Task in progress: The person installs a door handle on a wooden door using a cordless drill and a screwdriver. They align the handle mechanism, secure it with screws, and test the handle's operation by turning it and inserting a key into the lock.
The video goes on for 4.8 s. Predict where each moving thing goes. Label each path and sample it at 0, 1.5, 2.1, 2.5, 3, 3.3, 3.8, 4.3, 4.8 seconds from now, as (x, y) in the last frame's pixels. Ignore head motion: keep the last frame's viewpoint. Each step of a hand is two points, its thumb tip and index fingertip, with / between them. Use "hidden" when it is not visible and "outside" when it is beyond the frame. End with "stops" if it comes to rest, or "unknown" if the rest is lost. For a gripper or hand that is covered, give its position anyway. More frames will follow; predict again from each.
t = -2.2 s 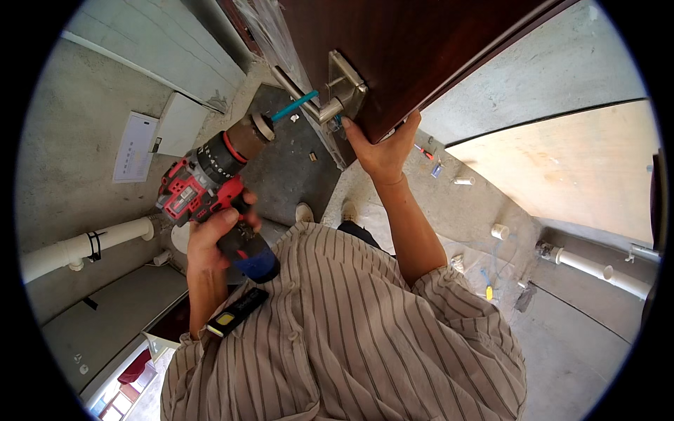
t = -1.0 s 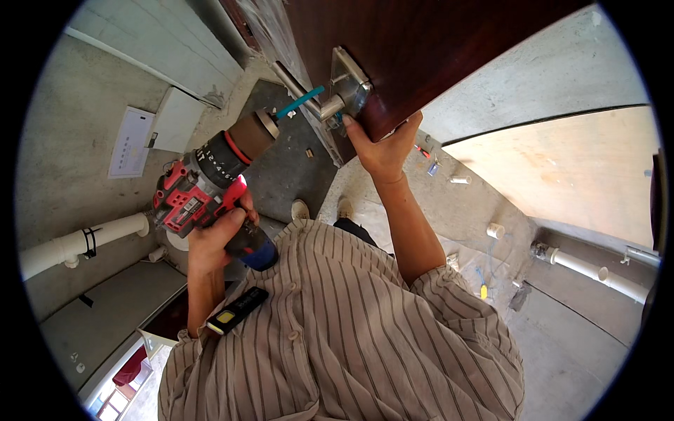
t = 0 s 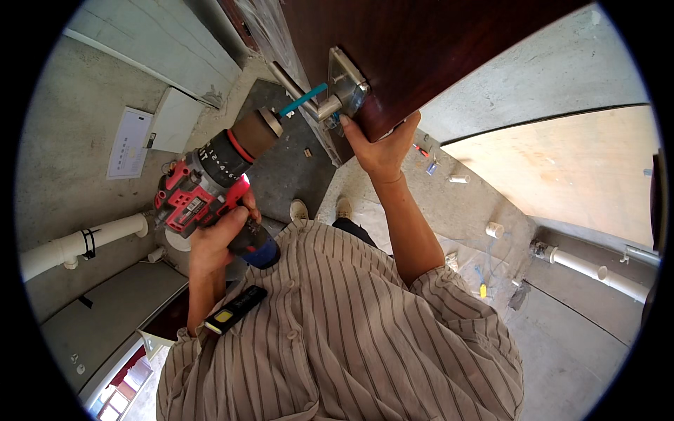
red and black cordless drill: (206, 187) (213, 180) (214, 179) (219, 170) (206, 181) (235, 195) (264, 188) (268, 186) (269, 182)
dark red wooden door: (400, 53) (404, 48) (407, 47) (407, 47) (423, 60) (438, 62) (467, 76) (474, 88) (476, 87)
left hand: (243, 213)/(240, 185) (249, 206)/(247, 178) (252, 204)/(250, 179) (238, 201)/(250, 166) (218, 203)/(228, 180) (253, 212)/(254, 197) (281, 206)/(282, 195) (285, 205)/(288, 194) (286, 200)/(290, 188)
right hand: (344, 121)/(405, 92) (345, 121)/(405, 94) (346, 121)/(405, 94) (346, 122)/(402, 96) (345, 119)/(404, 92) (351, 128)/(409, 98) (351, 134)/(375, 116) stops

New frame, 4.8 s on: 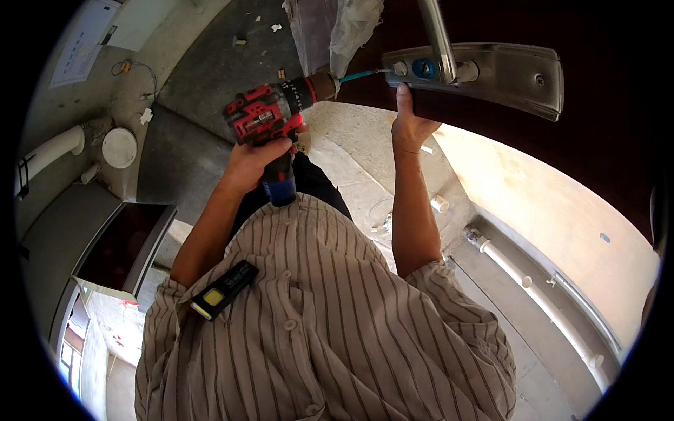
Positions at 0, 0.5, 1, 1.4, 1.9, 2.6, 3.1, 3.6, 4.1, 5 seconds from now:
red and black cordless drill: (268, 109) (261, 98) (262, 95) (264, 94) (266, 96) (269, 95) (271, 94) (271, 93) (274, 91) (277, 91)
dark red wooden door: (548, 121) (548, 117) (544, 113) (543, 106) (541, 103) (540, 100) stops
left hand: (287, 139)/(294, 124) (280, 130)/(287, 120) (281, 128)/(287, 118) (283, 127)/(289, 115) (287, 126)/(291, 117) (288, 125)/(293, 113) (291, 124)/(297, 113) stops

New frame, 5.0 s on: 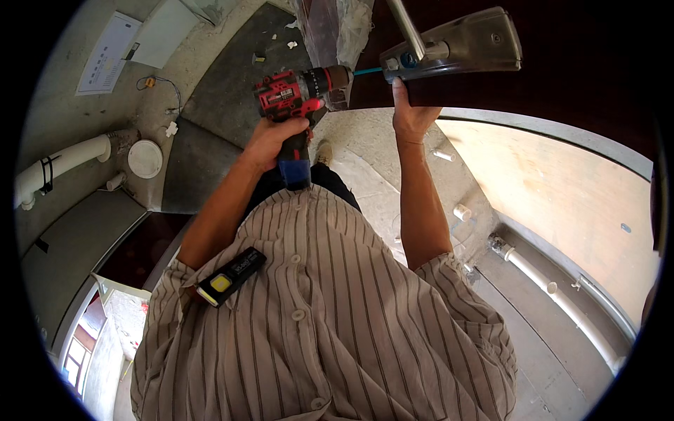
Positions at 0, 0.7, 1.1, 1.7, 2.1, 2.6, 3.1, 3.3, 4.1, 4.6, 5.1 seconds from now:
red and black cordless drill: (290, 94) (218, 121) (182, 94) (151, 91) (126, 89) (221, 188) (262, 178) (309, 185) (385, 272) (376, 260) (417, 191)
dark red wooden door: (527, 76) (474, 13) outside outside (211, 7) hidden hidden hidden (264, 4) (340, 45) (360, 46)
left hand: (306, 121)/(309, 116) (222, 112)/(230, 105) (159, 92)/(191, 61) (124, 24)/outside (116, 49)/(132, 20) (236, 187)/(206, 183) (291, 210)/(267, 172) (264, 201)/(253, 166) (236, 45)/(233, 35) (198, 129)/(178, 107) (288, 107)/(218, 138)
right hand: (396, 79)/(426, 70) (385, 80)/(430, 81) (430, 91)/(414, 79) outside outside (252, 181)/(254, 184) (282, 167)/(264, 171) (311, 172)/(299, 179) (385, 263)/(380, 261) (369, 266)/(371, 267) (413, 203)/(420, 198)

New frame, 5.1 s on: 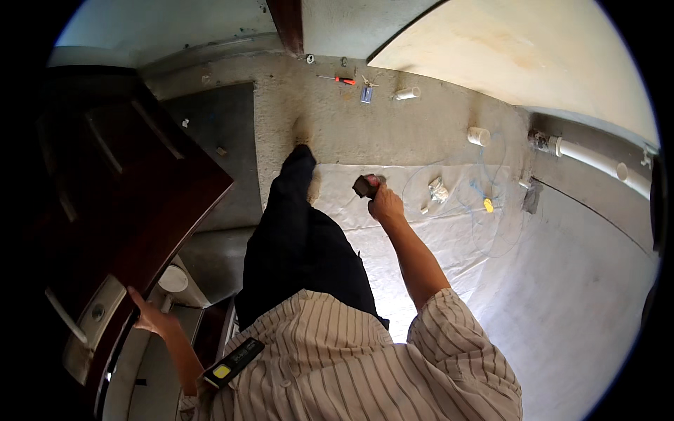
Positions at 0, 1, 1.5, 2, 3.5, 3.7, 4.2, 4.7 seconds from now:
red and black cordless drill: (369, 187) (343, 119) (348, 122) (348, 122) hidden hidden hidden hidden
dark red wooden door: (116, 200) hidden hidden (152, 211) hidden hidden hidden hidden
bunch of keys with blue tag: (368, 91) (368, 91) (370, 92) (372, 80) (108, 276) (109, 275) (119, 274) (121, 272)
right hand: (374, 203)/(383, 188) (354, 135)/(347, 124) (369, 84)/(376, 82) (374, 88)/(378, 88) (103, 277)/(99, 271) (103, 280)/(101, 275) (104, 277)/(106, 268) (94, 279)/(104, 273)

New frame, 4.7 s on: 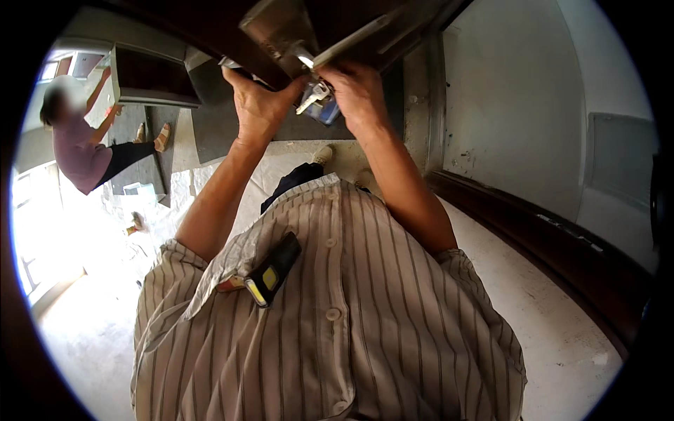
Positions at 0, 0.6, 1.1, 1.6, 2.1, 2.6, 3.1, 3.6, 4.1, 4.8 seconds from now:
dark red wooden door: (305, 32) outside outside outside outside outside outside outside outside outside
bunch of keys with blue tag: (319, 101) (321, 102) (329, 105) (318, 94) (315, 99) (323, 96) (319, 86) (318, 88) (327, 86) (326, 90)
left hand: (304, 79)/(244, 61) (292, 83)/(252, 59) (287, 81)/(255, 57) (288, 81)/(255, 58) (288, 83)/(259, 59) (290, 97)/(254, 69) (279, 111)/(253, 87) (281, 96)/(256, 72) (280, 96)/(253, 71) (272, 103)/(258, 74)
right hand: (321, 65)/(318, 71) (327, 63)/(320, 68) (330, 60)/(323, 72) (319, 67)/(332, 69) (324, 63)/(324, 76) (343, 58)/(325, 74) (317, 72)/(320, 55) (324, 64)/(315, 60) (332, 59)/(327, 61) (319, 67)/(319, 76)

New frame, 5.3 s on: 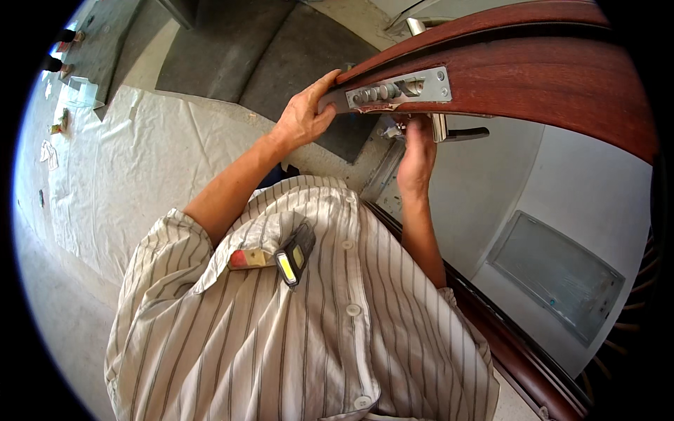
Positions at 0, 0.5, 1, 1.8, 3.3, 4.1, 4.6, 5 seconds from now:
dark red wooden door: (516, 72) (517, 72) (517, 72) (515, 74) (522, 98) (540, 167) (545, 162) (545, 162)
bunch of keys with blue tag: (393, 128) (416, 134) (384, 140) (378, 140) (387, 149) (389, 173) (389, 166) (390, 168)
left hand: (329, 105)/(335, 72) (326, 105)/(335, 72) (327, 106)/(336, 73) (330, 104)/(338, 72) (351, 60)/(357, 46) (399, 67)/(392, 73) (391, 66)/(390, 68) (388, 70)/(394, 67)
right hand: (420, 122)/(408, 103) (405, 122)/(414, 117) (422, 118)/(402, 116) (418, 118)/(409, 128) (428, 131)/(412, 127) (438, 166)/(435, 147) (429, 158)/(430, 145) (438, 159)/(435, 146)

